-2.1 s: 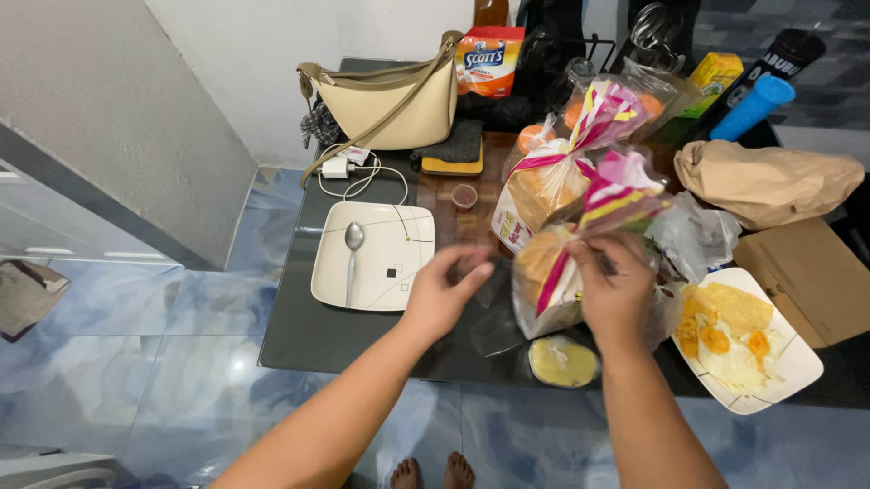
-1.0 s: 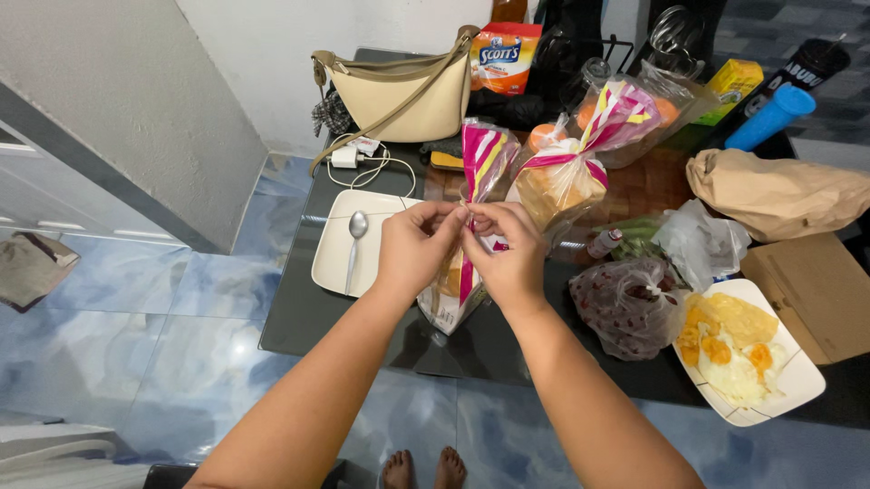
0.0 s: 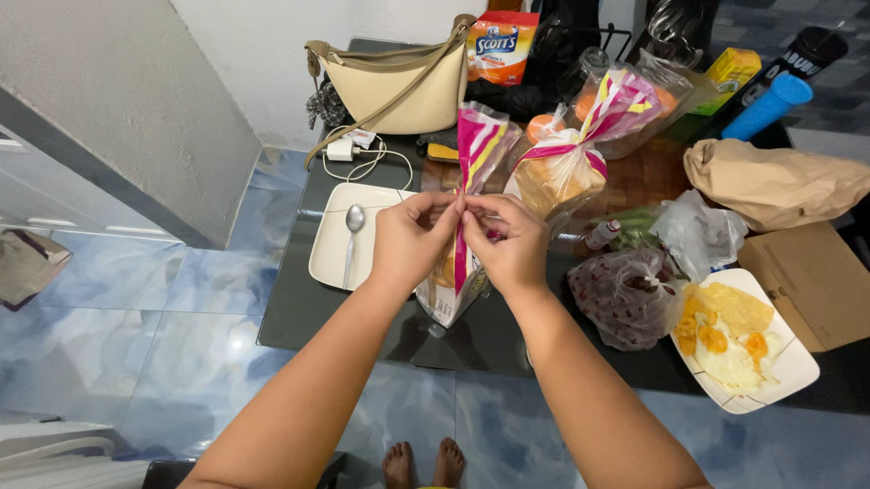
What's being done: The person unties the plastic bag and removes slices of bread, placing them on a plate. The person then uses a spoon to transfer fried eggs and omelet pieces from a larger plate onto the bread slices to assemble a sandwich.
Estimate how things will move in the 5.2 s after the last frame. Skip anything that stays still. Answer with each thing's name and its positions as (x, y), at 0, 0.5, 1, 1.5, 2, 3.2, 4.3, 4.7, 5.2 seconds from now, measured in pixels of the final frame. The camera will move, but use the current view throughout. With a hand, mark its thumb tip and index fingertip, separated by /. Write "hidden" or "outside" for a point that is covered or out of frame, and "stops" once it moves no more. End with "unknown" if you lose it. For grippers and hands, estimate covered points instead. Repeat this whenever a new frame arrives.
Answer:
left hand: (459, 205)/(460, 203) (457, 206)/(454, 208) (448, 195)/(447, 188) (452, 202)/(451, 192) (458, 199)/(455, 190) (465, 192)/(457, 187) (456, 200)/(444, 193) (470, 205)/(465, 195) (470, 204)/(465, 198)
right hand: (466, 215)/(468, 197) (465, 213)/(468, 203) (458, 217)/(468, 206) (470, 214)/(474, 212) (471, 213)/(479, 204) (467, 203)/(478, 203) (478, 205)/(483, 204) (482, 197)/(482, 198) (485, 204)/(484, 203)

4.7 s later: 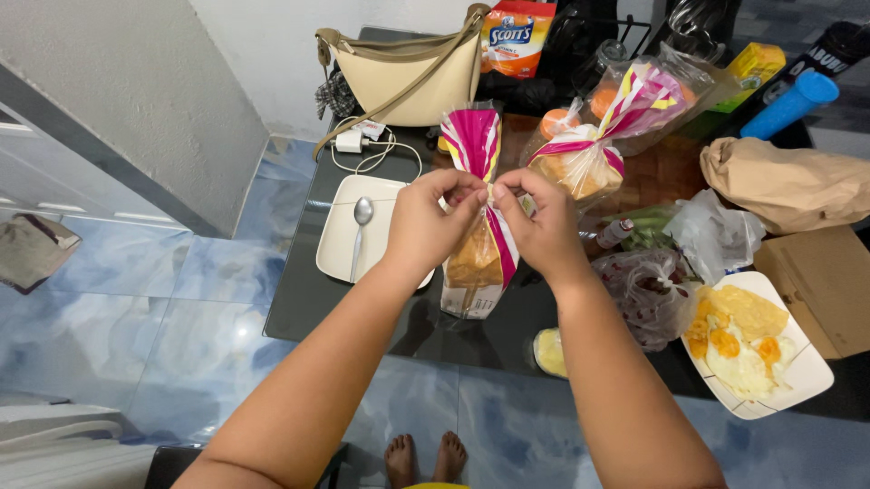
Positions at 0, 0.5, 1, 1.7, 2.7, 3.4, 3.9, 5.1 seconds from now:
left hand: (484, 197)/(479, 186) (484, 196)/(480, 190) (462, 188)/(457, 185) (467, 184)/(465, 177) (462, 200)/(457, 201) (465, 197)/(466, 202) (469, 185)/(462, 196) (466, 201)/(464, 192)
right hand: (497, 189)/(497, 190) (499, 196)/(498, 196) (526, 189)/(523, 185) (504, 179)/(498, 180) (479, 205)/(484, 197) (480, 210)/(483, 203) (478, 200)/(480, 195) (478, 199)/(486, 196)

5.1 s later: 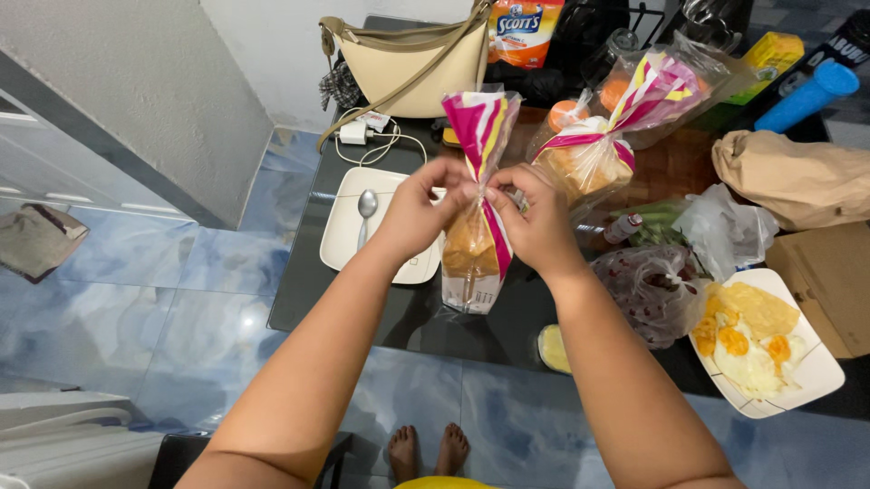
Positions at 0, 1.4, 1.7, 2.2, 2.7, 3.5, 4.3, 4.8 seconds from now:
left hand: (474, 192)/(472, 183) (484, 191)/(472, 188) (483, 191)/(475, 193) (480, 189)/(481, 187) (482, 189)/(477, 185) (464, 163)/(466, 176) (475, 162)/(469, 177) (471, 162)/(476, 161)
right hand: (487, 190)/(495, 187) (495, 185)/(502, 183) (500, 179)/(504, 175) (502, 186)/(512, 178) (501, 179)/(503, 177) (487, 195)/(494, 197) (477, 202)/(480, 191) (476, 208)/(478, 194)

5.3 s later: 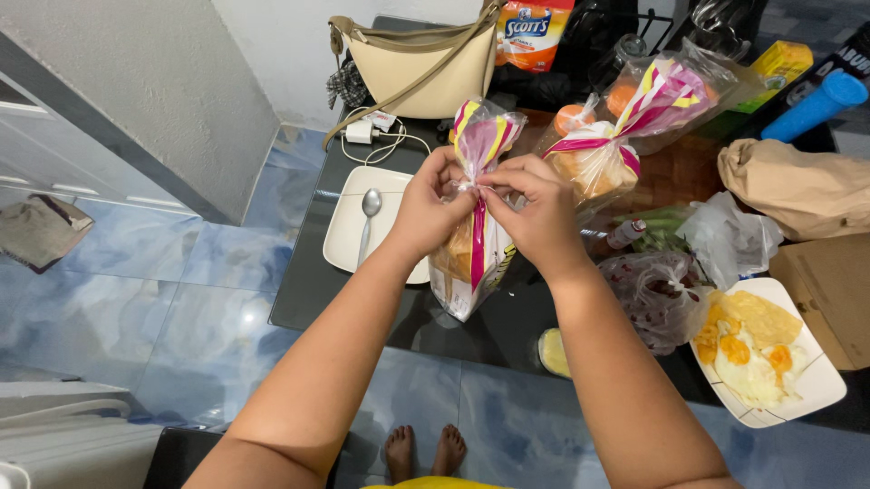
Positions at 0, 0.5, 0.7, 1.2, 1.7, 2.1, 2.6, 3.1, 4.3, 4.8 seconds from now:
left hand: (478, 193)/(472, 157) (475, 190)/(468, 154) (471, 197)/(468, 159) (480, 191)/(466, 162) (476, 183)/(461, 162) (480, 186)/(468, 175) (482, 181)/(469, 171) (490, 187)/(482, 184) (476, 181)/(475, 180) (465, 174)/(475, 153)
right hand: (484, 192)/(484, 177) (485, 194)/(479, 182) (479, 201)/(478, 188) (488, 183)/(490, 175) (481, 175)/(484, 168) (485, 169)/(485, 169) (492, 176)/(496, 169) (495, 189)/(506, 183) (488, 151)/(492, 151) (490, 187)/(515, 144)

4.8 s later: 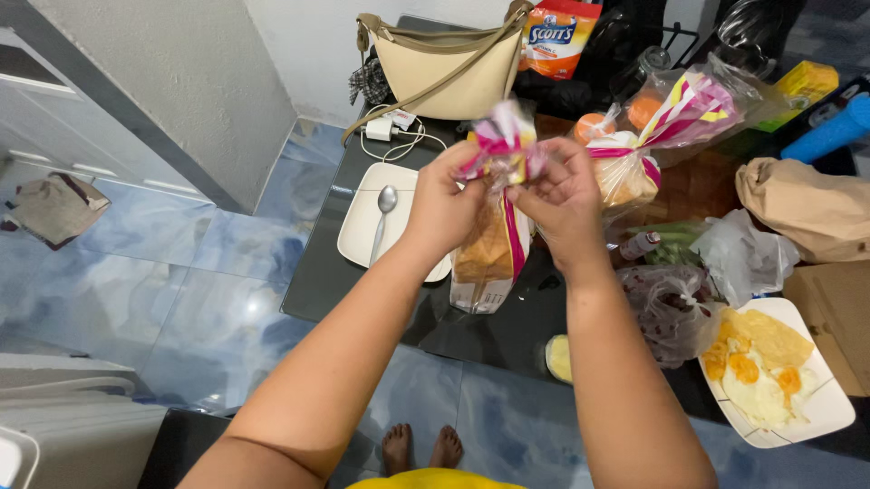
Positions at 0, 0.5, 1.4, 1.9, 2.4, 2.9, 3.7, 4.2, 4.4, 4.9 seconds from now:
left hand: (486, 177)/(498, 156) (501, 197)/(500, 182) (493, 226)/(490, 209) (495, 194)/(479, 191) (484, 188)/(477, 187) (491, 176)/(482, 174) (487, 170)/(482, 161) (499, 190)/(492, 179) (484, 171)/(475, 170) (488, 190)/(491, 168)
right hand: (512, 191)/(540, 150) (516, 193)/(518, 183) (517, 199)/(511, 184) (501, 197)/(506, 192) (500, 200)/(501, 195) (507, 193)/(512, 189) (514, 187)/(519, 181) (506, 194)/(510, 187) stops

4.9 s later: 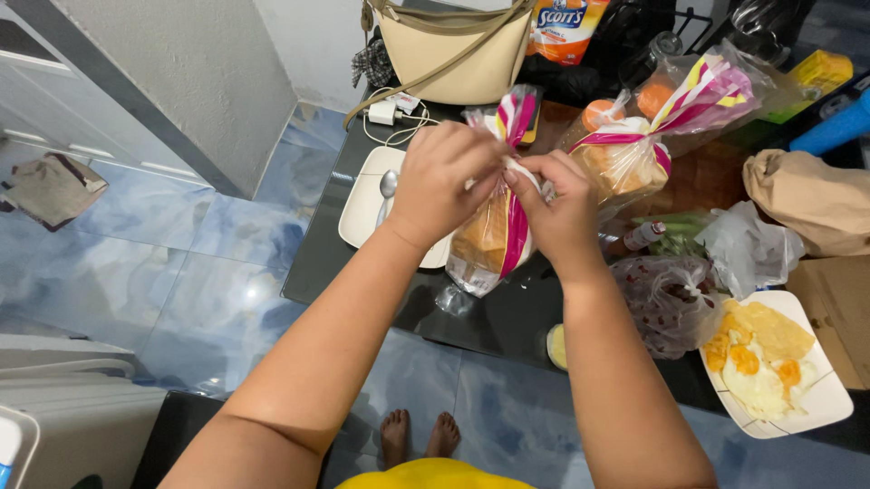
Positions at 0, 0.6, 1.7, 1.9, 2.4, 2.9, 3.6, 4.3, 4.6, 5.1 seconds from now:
left hand: (496, 176)/(500, 153) (484, 164)/(477, 157) (497, 149)/(494, 142) (500, 152)/(494, 145) (508, 149)/(501, 140) (489, 145)/(489, 124) (505, 161)/(500, 150) (520, 156)/(508, 146) (512, 168)/(514, 153) (514, 160)/(513, 154)
right hand: (508, 175)/(517, 169) (507, 184)/(510, 178) (529, 162)/(535, 163) (513, 169)/(524, 160) (534, 174)/(549, 161) (581, 170)/(579, 173) (551, 179)/(561, 178) (538, 160)/(542, 153) stops

